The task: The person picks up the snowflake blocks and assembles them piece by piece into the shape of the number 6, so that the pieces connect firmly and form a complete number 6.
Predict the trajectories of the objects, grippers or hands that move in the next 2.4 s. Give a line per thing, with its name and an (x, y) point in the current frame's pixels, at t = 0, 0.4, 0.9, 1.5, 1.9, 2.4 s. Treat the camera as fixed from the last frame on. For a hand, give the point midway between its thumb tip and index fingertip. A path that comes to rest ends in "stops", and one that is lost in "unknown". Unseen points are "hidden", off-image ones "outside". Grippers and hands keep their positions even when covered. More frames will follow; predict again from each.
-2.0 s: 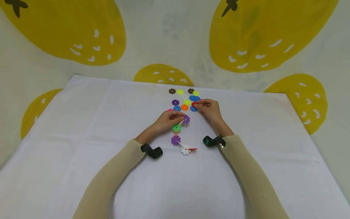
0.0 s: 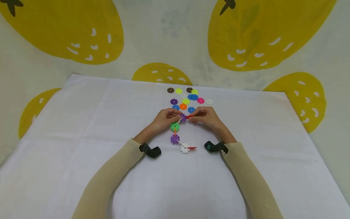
right hand: (193, 117) (193, 116) (195, 110) (199, 110) (198, 112) (196, 113)

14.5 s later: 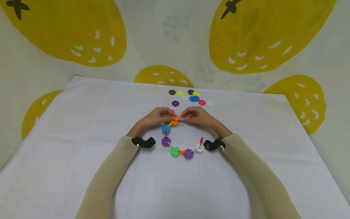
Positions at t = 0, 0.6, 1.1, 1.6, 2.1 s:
orange snowflake block: (178, 119) (179, 117) (183, 117) (188, 117) (186, 118)
right hand: (186, 119) (184, 119) (187, 116) (191, 114) (190, 116)

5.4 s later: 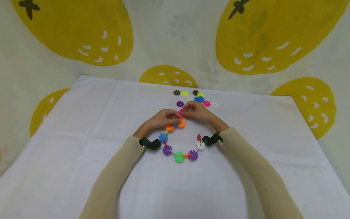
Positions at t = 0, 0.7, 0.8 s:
pink snowflake block: (182, 112) (190, 121) (189, 122)
right hand: (185, 113) (195, 121) (195, 122)

